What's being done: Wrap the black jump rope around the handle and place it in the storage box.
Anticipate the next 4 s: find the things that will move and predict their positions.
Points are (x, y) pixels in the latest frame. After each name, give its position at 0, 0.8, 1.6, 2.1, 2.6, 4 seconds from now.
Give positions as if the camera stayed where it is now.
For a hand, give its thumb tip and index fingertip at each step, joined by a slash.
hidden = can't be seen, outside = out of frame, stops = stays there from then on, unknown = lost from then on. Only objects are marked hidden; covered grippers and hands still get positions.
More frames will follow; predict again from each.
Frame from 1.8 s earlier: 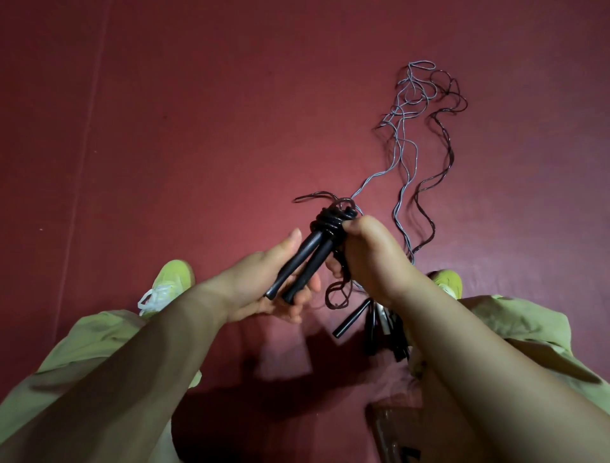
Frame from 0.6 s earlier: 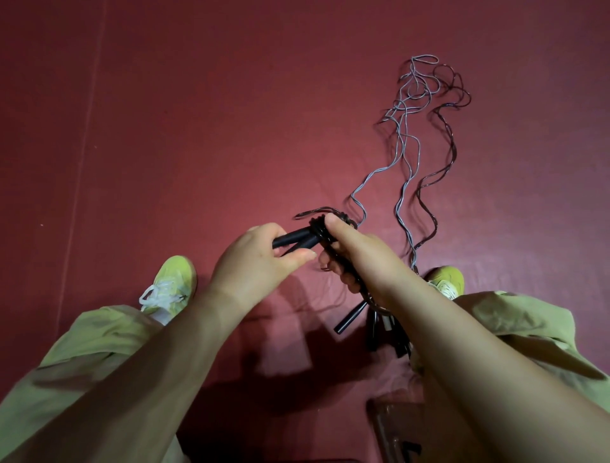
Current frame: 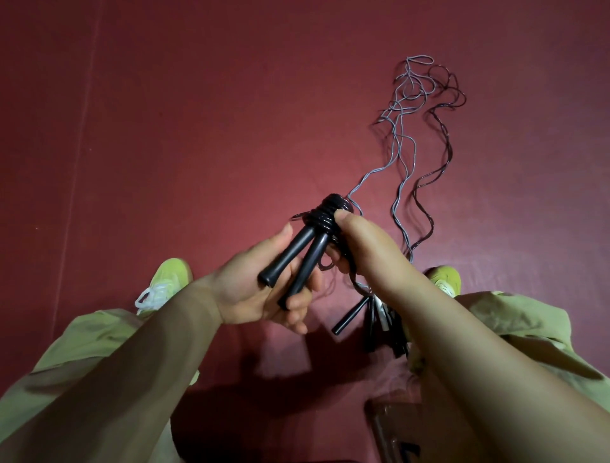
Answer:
left hand: (292, 224)/(323, 291) (310, 248)/(283, 259) (300, 227)/(325, 299) (311, 235)/(320, 290) (312, 252)/(279, 265) (309, 243)/(301, 273)
right hand: (328, 211)/(332, 249) (324, 209)/(310, 255) (323, 220)/(302, 242) (324, 224)/(325, 266) (328, 214)/(314, 272) (335, 212)/(326, 268)

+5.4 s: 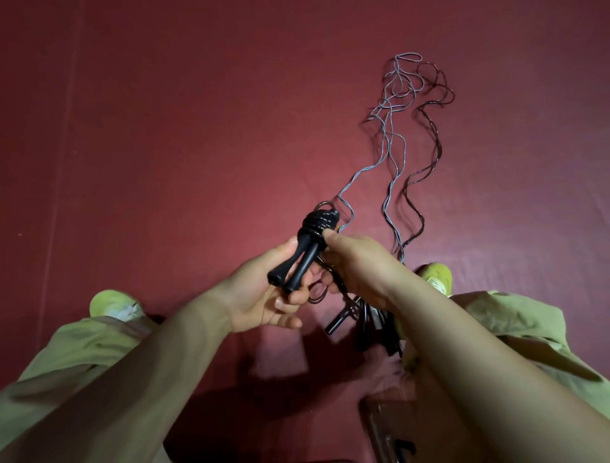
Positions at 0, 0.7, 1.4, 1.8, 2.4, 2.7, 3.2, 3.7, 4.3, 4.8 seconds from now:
black jump rope: (309, 242) (307, 241) (320, 239) (313, 236) (318, 245) (316, 246) (322, 235) (308, 252) (309, 244) (324, 240)
left hand: (300, 235)/(313, 283) (306, 251)/(285, 268) (288, 231)/(328, 296) (295, 233)/(309, 284) (302, 244)/(286, 272) (301, 254)/(285, 273) (284, 227)/(330, 289) (294, 244)/(309, 284) (302, 250)/(280, 269) (307, 246)/(332, 295)
right hand: (316, 229)/(306, 257) (314, 230)/(306, 270) (327, 224)/(305, 250) (317, 219)/(327, 260) (317, 226)/(315, 276) (311, 232)/(313, 276) (332, 225)/(316, 251) (311, 238)/(310, 278) (311, 228)/(297, 276) (322, 221)/(316, 255)

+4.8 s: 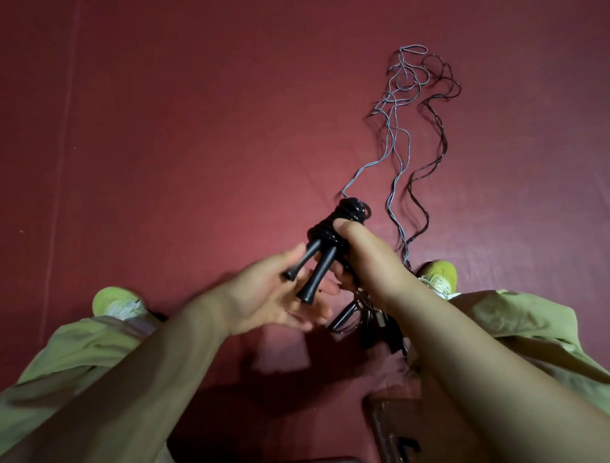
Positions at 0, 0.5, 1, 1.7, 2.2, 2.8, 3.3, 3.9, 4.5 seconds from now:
black jump rope: (330, 239) (327, 246) (323, 249) (338, 234) (327, 232) (322, 252) (333, 240) (329, 238) (328, 240)
left hand: (312, 245)/(338, 296) (309, 244)/(319, 293) (312, 255)/(303, 292) (311, 244)/(357, 303) (339, 270)/(332, 293) (309, 276)/(280, 287) (328, 274)/(329, 295) (327, 275)/(293, 279) (306, 235)/(328, 298)
right hand: (327, 219)/(321, 254) (320, 224)/(334, 263) (320, 228)/(322, 285) (333, 230)/(318, 251) (330, 212)/(326, 276) (312, 230)/(320, 285) (325, 228)/(322, 257) (314, 218)/(318, 264) (327, 215)/(326, 271)

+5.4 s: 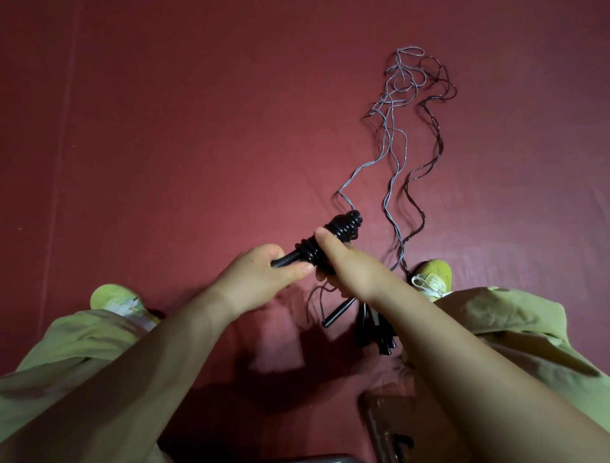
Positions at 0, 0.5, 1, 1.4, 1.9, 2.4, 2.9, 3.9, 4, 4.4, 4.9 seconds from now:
black jump rope: (319, 247) (308, 238) (327, 235) (338, 243) (321, 238) (310, 232) (315, 243) (306, 237) (305, 237) (304, 237) (303, 231)
left hand: (308, 262)/(283, 271) (309, 261)/(272, 266) (311, 253)/(290, 245) (325, 239)/(323, 263) (326, 250)/(309, 269) (311, 253)/(283, 260) (307, 264)/(274, 260) (310, 252)/(287, 269) (303, 255)/(281, 262) (299, 240)/(311, 276) (291, 220)/(302, 271)
right hand: (316, 226)/(319, 276) (312, 225)/(316, 270) (333, 215)/(334, 263) (334, 223)/(336, 259) (323, 220)/(315, 251) (323, 221)/(329, 269) (311, 219)/(320, 265) (317, 217)/(312, 270) (310, 215)/(304, 267) (299, 218)/(305, 255) (312, 206)/(318, 258)

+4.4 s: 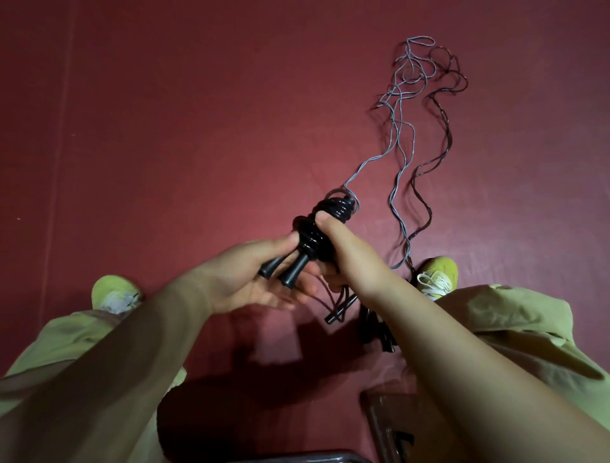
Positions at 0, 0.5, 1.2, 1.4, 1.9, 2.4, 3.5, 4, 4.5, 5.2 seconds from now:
black jump rope: (313, 235) (311, 229) (302, 243) (303, 238) (306, 237) (308, 233) (306, 243) (306, 243) (312, 250) (312, 244)
left hand: (308, 238)/(320, 275) (299, 217)/(310, 270) (300, 256)/(270, 267) (301, 252)/(271, 263) (311, 267)/(279, 259) (286, 216)/(309, 278) (307, 248)/(286, 265) (309, 253)/(277, 267) (311, 270)/(273, 261) (304, 232)/(308, 275)
right hand: (307, 214)/(313, 253) (320, 202)/(327, 257) (311, 227)/(314, 271) (312, 224)/(318, 266) (310, 215)/(312, 255) (313, 210)/(325, 244) (322, 225)/(324, 273) (317, 229)/(324, 270) (316, 223)/(313, 268) (323, 217)/(333, 269)

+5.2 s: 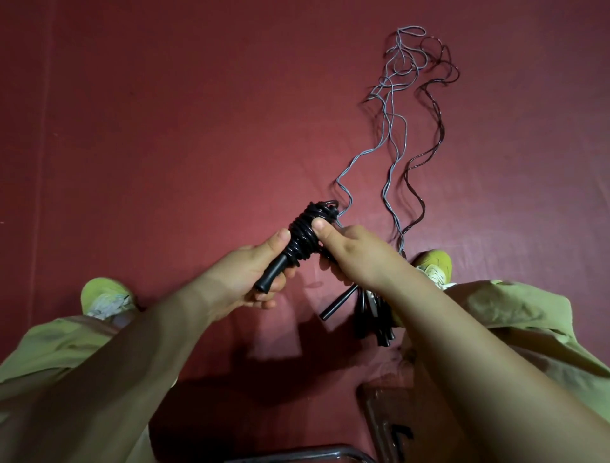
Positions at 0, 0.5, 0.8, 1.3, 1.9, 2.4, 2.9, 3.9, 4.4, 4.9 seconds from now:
black jump rope: (301, 242) (297, 242) (295, 247) (295, 256) (296, 259) (289, 287) (266, 254) (273, 270) (283, 266) (264, 254)
left hand: (291, 231)/(298, 275) (297, 254)/(268, 256) (301, 254)/(293, 275) (276, 237)/(299, 294) (285, 274)/(273, 277) (285, 256)/(309, 296) (266, 243)/(286, 258) (293, 267)/(296, 243) (307, 265)/(305, 233) (291, 258)/(275, 218)
right hand: (311, 215)/(323, 267) (307, 214)/(304, 265) (298, 220)/(310, 261) (306, 228)/(315, 280) (303, 236)/(306, 275) (298, 258)/(312, 277) (305, 252)/(313, 256) (316, 210)/(312, 209) (345, 190)/(338, 197) (298, 226)/(301, 230)

